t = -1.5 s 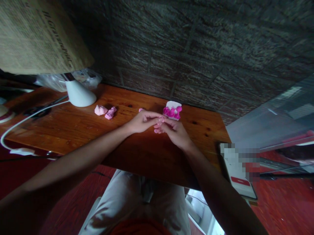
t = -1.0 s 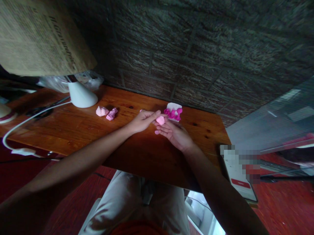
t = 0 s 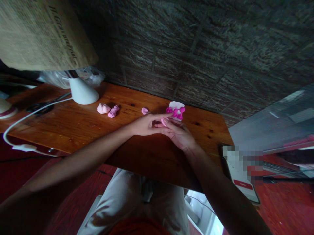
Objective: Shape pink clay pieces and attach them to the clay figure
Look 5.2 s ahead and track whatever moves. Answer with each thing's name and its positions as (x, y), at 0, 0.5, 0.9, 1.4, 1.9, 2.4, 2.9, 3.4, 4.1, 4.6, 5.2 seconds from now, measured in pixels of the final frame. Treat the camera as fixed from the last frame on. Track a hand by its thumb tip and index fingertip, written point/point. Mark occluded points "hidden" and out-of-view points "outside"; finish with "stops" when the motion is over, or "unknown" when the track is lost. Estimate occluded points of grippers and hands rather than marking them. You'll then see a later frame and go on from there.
pink clay piece: (164, 122) (164, 119) (165, 118) (165, 120) (167, 117) (165, 119) (164, 119) (166, 113) (165, 118) (167, 122) (164, 119)
left hand: (165, 132)/(175, 116) (164, 121)/(168, 117) (166, 117)/(168, 114) (168, 118)/(172, 115) (171, 124)/(173, 116) (169, 123)/(172, 116) (171, 127)/(174, 106) (165, 118)/(170, 106) (168, 123)/(170, 117) (168, 127)/(178, 116) (167, 127)/(170, 115)
right hand: (163, 120)/(159, 120) (168, 116)/(163, 118) (168, 118)/(162, 119) (166, 118)/(163, 122) (172, 111)/(161, 121) (166, 112)/(164, 120) (166, 117)/(167, 115) (166, 115)/(167, 115) (168, 114)/(165, 118) (167, 120)/(167, 121) (167, 116)/(165, 118)

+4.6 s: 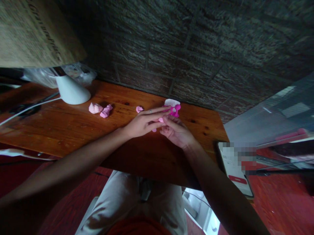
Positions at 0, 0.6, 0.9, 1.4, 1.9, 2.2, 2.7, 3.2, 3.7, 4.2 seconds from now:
pink clay piece: (161, 120) (159, 117) (157, 117) (159, 118) (160, 121) (161, 114) (163, 114) (160, 116) (165, 119) (160, 113)
left hand: (163, 125)/(173, 114) (162, 125)/(165, 112) (162, 122)/(160, 119) (162, 125)/(166, 111) (163, 127)/(167, 112) (160, 117)/(165, 109) (165, 123)/(168, 107) (164, 120)/(165, 117) (166, 117)/(167, 116) (162, 109)/(160, 113)
right hand: (161, 118)/(161, 118) (162, 113)/(159, 116) (162, 115)/(157, 116) (160, 118)/(158, 116) (160, 117)/(156, 116) (167, 115)/(161, 112) (165, 114)/(163, 110) (165, 114)/(157, 111) (166, 112)/(161, 111) (160, 116)/(159, 108)

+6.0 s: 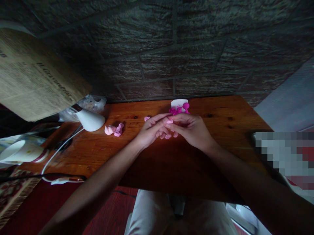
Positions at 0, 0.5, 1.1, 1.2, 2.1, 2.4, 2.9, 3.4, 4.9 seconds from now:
left hand: (169, 120)/(174, 117) (167, 118)/(174, 117) (166, 117)/(174, 117) (166, 118)/(174, 116) (169, 120)/(171, 111) (167, 122)/(169, 114) (167, 124)/(168, 114) (166, 124)/(167, 114) (168, 124)/(171, 116)
right hand: (167, 125)/(166, 123) (167, 126)/(160, 119) (166, 130)/(158, 118) (167, 129)/(159, 118) (169, 119)/(161, 114) (167, 122)/(157, 118) (165, 129)/(164, 119) (166, 128)/(161, 121) (166, 130)/(161, 127)

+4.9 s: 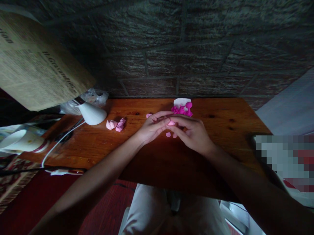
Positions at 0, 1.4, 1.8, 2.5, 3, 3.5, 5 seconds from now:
pink clay piece: (171, 123) (172, 125) (174, 121) (173, 121) (173, 123) (170, 116) (170, 123)
left hand: (170, 121)/(174, 114) (173, 126)/(178, 117) (172, 122)/(176, 114) (172, 122)/(175, 119) (175, 124)/(178, 122) (172, 120)/(175, 113) (175, 131)/(176, 123)
right hand: (169, 128)/(163, 125) (168, 130)/(164, 118) (168, 127)/(167, 120) (167, 128)/(165, 115) (168, 128)/(164, 113) (168, 125)/(168, 106) (167, 126)/(162, 122)

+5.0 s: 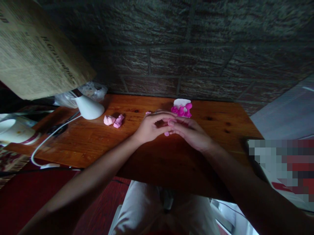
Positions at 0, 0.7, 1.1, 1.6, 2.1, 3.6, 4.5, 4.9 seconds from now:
pink clay piece: (171, 121) (173, 122) (171, 124) (173, 127) (173, 128) (169, 124) stops
left hand: (175, 129)/(177, 121) (176, 131)/(180, 117) (176, 131)/(176, 123) (176, 135)/(182, 124) (178, 136)/(176, 126) (176, 133)/(175, 123) (176, 134)/(178, 124) (176, 134)/(180, 122)

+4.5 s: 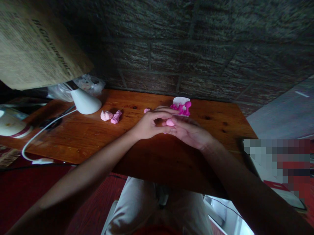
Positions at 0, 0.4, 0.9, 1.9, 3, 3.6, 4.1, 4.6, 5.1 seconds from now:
pink clay piece: (170, 122) (168, 122) (168, 124) (170, 123) (171, 119) (171, 116) stops
left hand: (174, 132)/(177, 122) (174, 132)/(179, 120) (174, 132)/(178, 120) (175, 134)/(176, 119) (175, 133)/(177, 115) (173, 123)/(174, 115) (172, 123)/(175, 111) (172, 122)/(173, 112) (173, 123)/(173, 114)
right hand: (170, 120)/(163, 114) (167, 122)/(164, 118) (166, 122)/(162, 121) (172, 117)/(166, 120) (166, 122)/(163, 120) (171, 117)/(168, 117) (169, 118)/(166, 120) (171, 119)/(169, 115) (172, 114)/(168, 115)

